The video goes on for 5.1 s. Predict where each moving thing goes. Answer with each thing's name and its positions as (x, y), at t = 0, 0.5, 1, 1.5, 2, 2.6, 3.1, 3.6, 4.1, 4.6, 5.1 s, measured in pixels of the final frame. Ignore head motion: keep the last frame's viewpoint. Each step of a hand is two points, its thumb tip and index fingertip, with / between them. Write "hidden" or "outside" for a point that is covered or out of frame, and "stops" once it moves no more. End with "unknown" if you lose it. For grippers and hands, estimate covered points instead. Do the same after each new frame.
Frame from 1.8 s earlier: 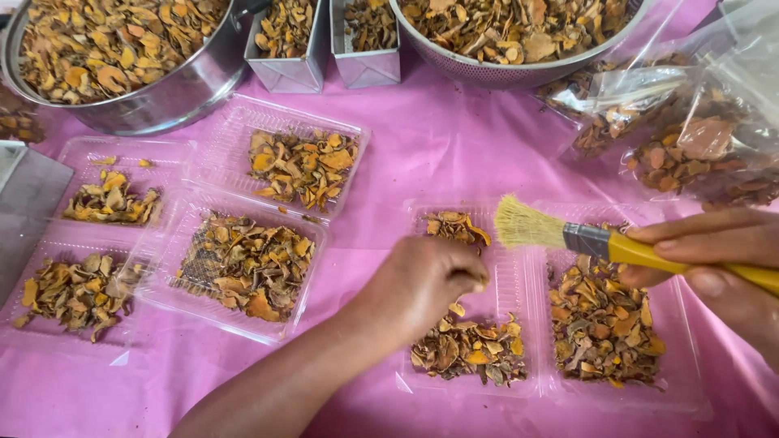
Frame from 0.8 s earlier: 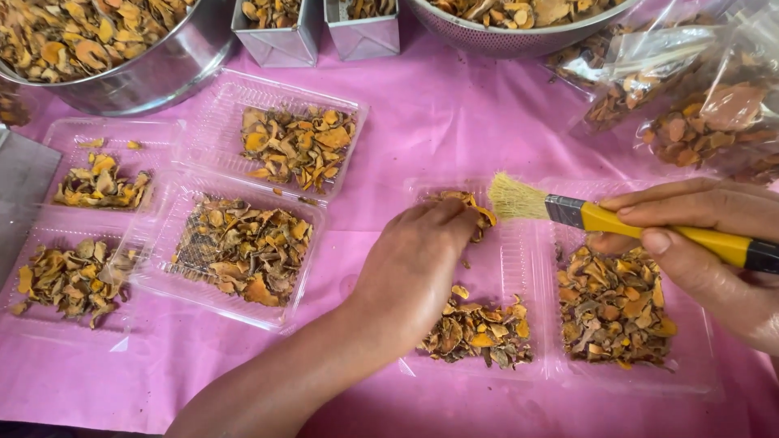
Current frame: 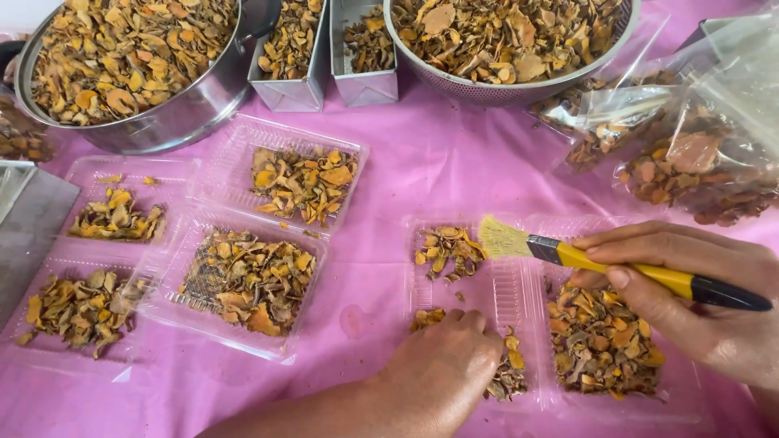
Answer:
yellow-handled paintbrush: (621, 266) (624, 267) (630, 267) (611, 266) (597, 287) (656, 241) (652, 301) (649, 310) (655, 309) (628, 309) (633, 267)
left hand: (454, 365)/(480, 357) (442, 363)/(486, 317) (458, 361)/(481, 344) (465, 350)/(476, 343) (478, 293)/(485, 279) (458, 248)/(460, 237) (442, 282)/(465, 250) (470, 375)/(505, 351) (460, 337)/(487, 343) (461, 261)/(465, 246) (441, 299)/(467, 292)
right hand: (613, 274)/(581, 252) (616, 276)/(583, 255) (619, 280)/(588, 251) (604, 278)/(578, 251) (606, 293)/(585, 277) (651, 256)/(633, 228) (646, 319)/(607, 294) (645, 322)/(603, 293) (667, 330)/(618, 302) (636, 320)/(595, 290) (620, 271)/(589, 248)

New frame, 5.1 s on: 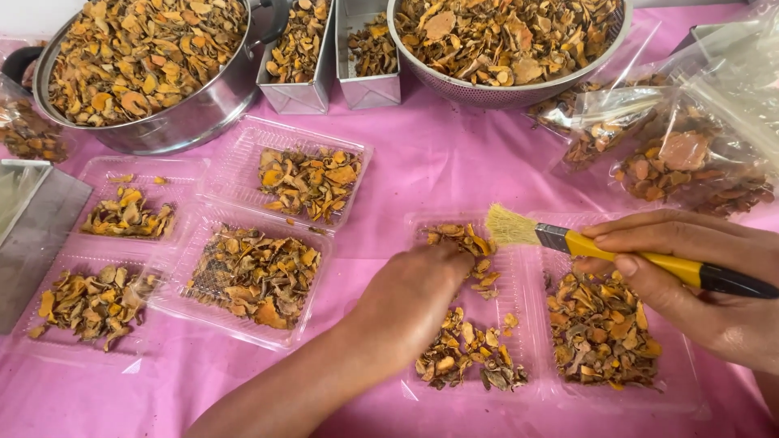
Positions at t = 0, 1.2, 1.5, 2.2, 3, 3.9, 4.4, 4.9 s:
yellow-handled paintbrush: (633, 257) (640, 276) (642, 266) (633, 258) (647, 249) (606, 266) (618, 249) (602, 261)
left hand: (444, 294)/(470, 288) (474, 290)/(489, 283) (477, 268)/(481, 254) (451, 260)/(476, 228) (476, 371)/(491, 374) (467, 248)/(469, 226) (450, 279)/(476, 241) (478, 395)/(504, 374)
right hand: (620, 261)/(590, 240) (655, 292)/(633, 247) (619, 271)/(594, 255) (607, 259)/(584, 247) (623, 247)/(601, 232) (587, 282)/(567, 256) (589, 248)/(584, 238) (580, 263)/(575, 250)

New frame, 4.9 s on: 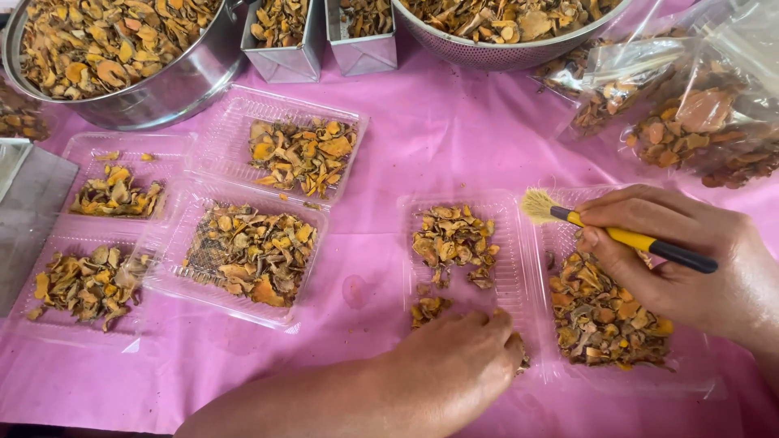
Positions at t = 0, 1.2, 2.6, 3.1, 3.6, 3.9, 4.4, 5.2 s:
yellow-handled paintbrush: (612, 231) (649, 255) (590, 284) (590, 263) (618, 269) (654, 268) (646, 259) (651, 237)
clear plastic clamshell tray with dried slices: (540, 288) (540, 288) (547, 289) (565, 269) (560, 275) stops
left hand: (479, 369)/(506, 348) (464, 331)/(464, 346) (451, 231)/(476, 189) (439, 311)/(477, 295) (448, 308)/(471, 312) (487, 249)/(492, 231) (475, 224)/(479, 203) (473, 306)/(494, 288)
right hand: (589, 234)/(584, 220) (636, 262)/(613, 232) (568, 295)/(558, 283) (577, 269)/(565, 256) (590, 275)/(579, 259) (651, 272)/(619, 243) (608, 255)/(582, 243) (628, 234)/(608, 220)

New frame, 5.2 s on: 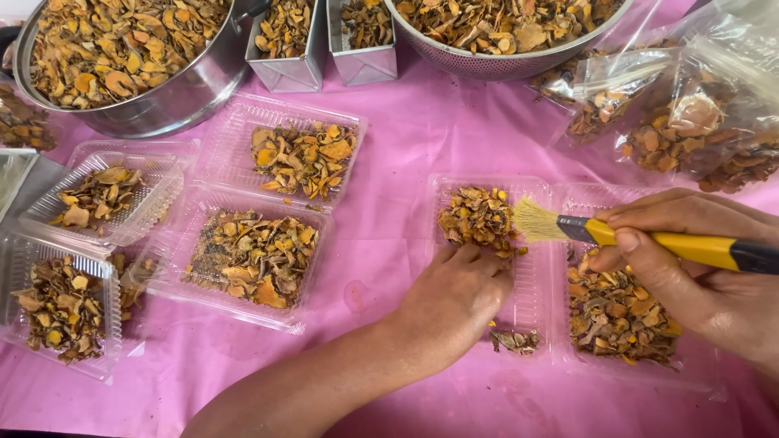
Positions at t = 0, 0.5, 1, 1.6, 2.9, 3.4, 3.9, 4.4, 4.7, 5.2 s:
yellow-handled paintbrush: (645, 240) (634, 286) (642, 243) (576, 292) (587, 289) (635, 280) (645, 266) (643, 241) stops
left hand: (473, 310)/(493, 292) (486, 242)/(493, 234) (444, 263)/(469, 257) (462, 326)/(496, 311) (438, 336)/(455, 348) (484, 274)/(501, 245) (482, 253)/(488, 227) (484, 277)/(510, 261) (484, 316)/(486, 312) (487, 234)/(486, 226)
right hand: (622, 237)/(603, 224) (634, 286)/(603, 268) (612, 241)/(597, 223) (555, 302)/(539, 291) (571, 300)/(554, 284) (631, 279)/(596, 256) (611, 260)/(586, 257) (624, 235)/(597, 226) (617, 238)/(593, 231) (623, 247)/(598, 229)

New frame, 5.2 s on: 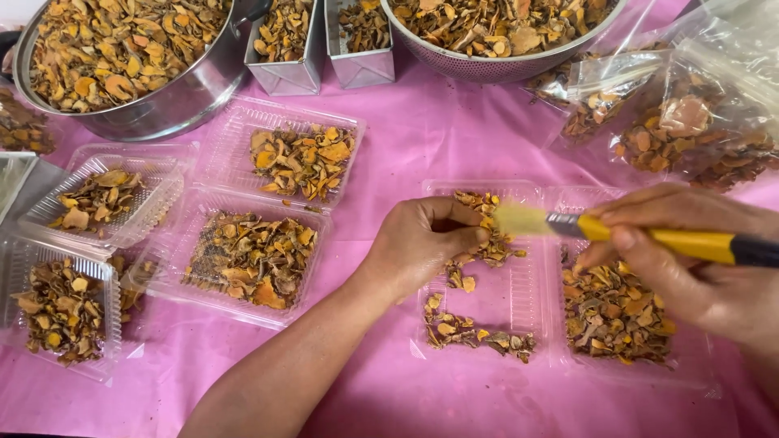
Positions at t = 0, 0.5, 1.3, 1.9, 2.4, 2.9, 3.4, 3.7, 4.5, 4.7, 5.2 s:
yellow-handled paintbrush: (639, 236) (637, 229) (592, 257) (602, 255) (638, 239) (634, 238) (625, 243) (609, 272) (528, 276) (535, 289) (541, 284)
clear plastic clamshell tray with dried slices: (550, 277) (550, 277) (539, 288) stops
left hand: (484, 233)/(482, 226) (478, 299)/(530, 287) (481, 355)/(501, 366) (460, 359)/(471, 373) (491, 295)/(508, 274) (474, 235)/(478, 214) (468, 222)/(463, 227) (437, 296)/(453, 295) (410, 356)/(428, 358) (424, 350)/(439, 343) (419, 352)/(437, 330)
right hand: (616, 244)/(592, 227) (620, 229)/(600, 219) (566, 266)/(558, 249) (575, 259)/(569, 248) (646, 250)/(614, 229) (636, 243)/(608, 229) (598, 240)/(575, 235) (576, 281)/(556, 268) (518, 296)/(497, 272) (527, 300)/(502, 284) (530, 292)/(512, 277)

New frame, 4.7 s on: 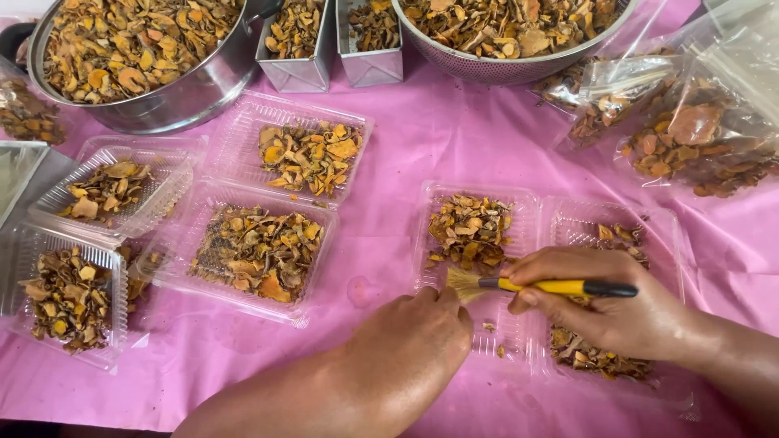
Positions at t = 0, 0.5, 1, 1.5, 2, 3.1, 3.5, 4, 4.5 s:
yellow-handled paintbrush: (539, 286) (545, 281) (544, 281) (544, 281) (637, 242) (570, 279) (568, 276) stops
left hand: (427, 346)/(442, 340) (422, 349)/(440, 327) (434, 345)/(467, 343) (452, 343)/(466, 356) (479, 287)/(491, 282) (424, 296)/(449, 292) (438, 349)/(455, 355) (417, 345)/(439, 352) (431, 334)/(445, 348)
right hand: (531, 297)/(507, 280) (534, 290)/(516, 274) (534, 288)/(517, 275) (532, 290)/(517, 276) (613, 255)/(584, 231) (550, 284)/(533, 274) (552, 284)/(538, 269) (549, 281)/(538, 269) (549, 277)/(535, 265)

